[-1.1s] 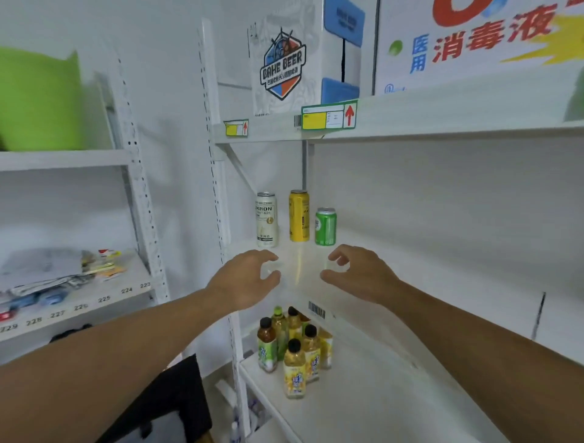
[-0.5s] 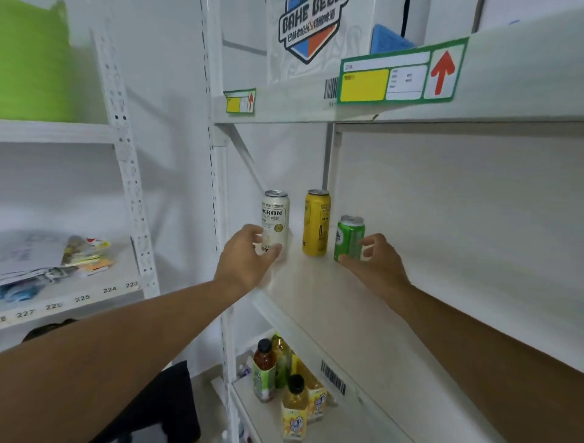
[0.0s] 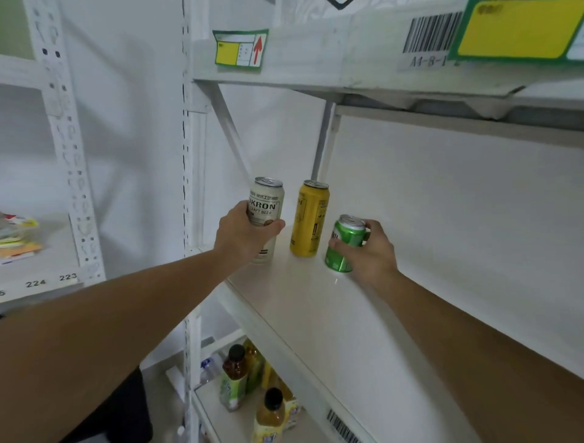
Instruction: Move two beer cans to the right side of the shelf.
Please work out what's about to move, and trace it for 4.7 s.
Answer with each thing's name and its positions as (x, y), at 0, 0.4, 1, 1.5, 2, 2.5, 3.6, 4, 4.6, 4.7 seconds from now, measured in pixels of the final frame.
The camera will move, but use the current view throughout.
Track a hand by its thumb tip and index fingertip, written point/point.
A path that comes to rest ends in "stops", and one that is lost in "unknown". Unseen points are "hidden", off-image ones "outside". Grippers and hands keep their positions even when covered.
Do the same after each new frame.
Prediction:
white Kron beer can: (264, 219) (278, 224) (367, 306) outside hidden hidden outside outside outside outside
short green can: (345, 244) (368, 258) (493, 346) outside hidden hidden hidden hidden hidden hidden
left hand: (282, 221)/(263, 211) (299, 222)/(280, 214) (405, 310)/(373, 284) outside unknown
right hand: (332, 241)/(354, 224) (355, 252)/(377, 240) (477, 339)/(506, 304) outside unknown

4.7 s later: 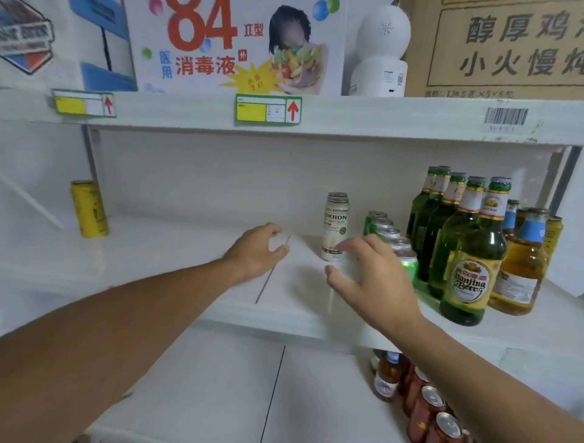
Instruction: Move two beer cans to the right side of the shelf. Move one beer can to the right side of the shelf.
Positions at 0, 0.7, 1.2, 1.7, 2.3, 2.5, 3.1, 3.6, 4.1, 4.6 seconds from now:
tall yellow can: (89, 209) (89, 209) (89, 209) (89, 209) (106, 210) (122, 211) (243, 259) (470, 301) outside outside
left hand: (288, 246)/(278, 231) (89, 274)/(94, 256) (35, 255)/(36, 245) (42, 233)/(40, 225) (50, 237)/(47, 228) (59, 240)/(61, 230) (191, 277)/(197, 259) (409, 303)/(399, 280) (544, 326)/(527, 302) outside/(579, 314)
right hand: (331, 267)/(340, 249) (125, 285)/(142, 258) (77, 247)/(97, 231) (78, 209)/(110, 198) (84, 209)/(105, 201) (95, 211)/(120, 201) (209, 263)/(245, 243) (449, 307)/(466, 277) outside outside

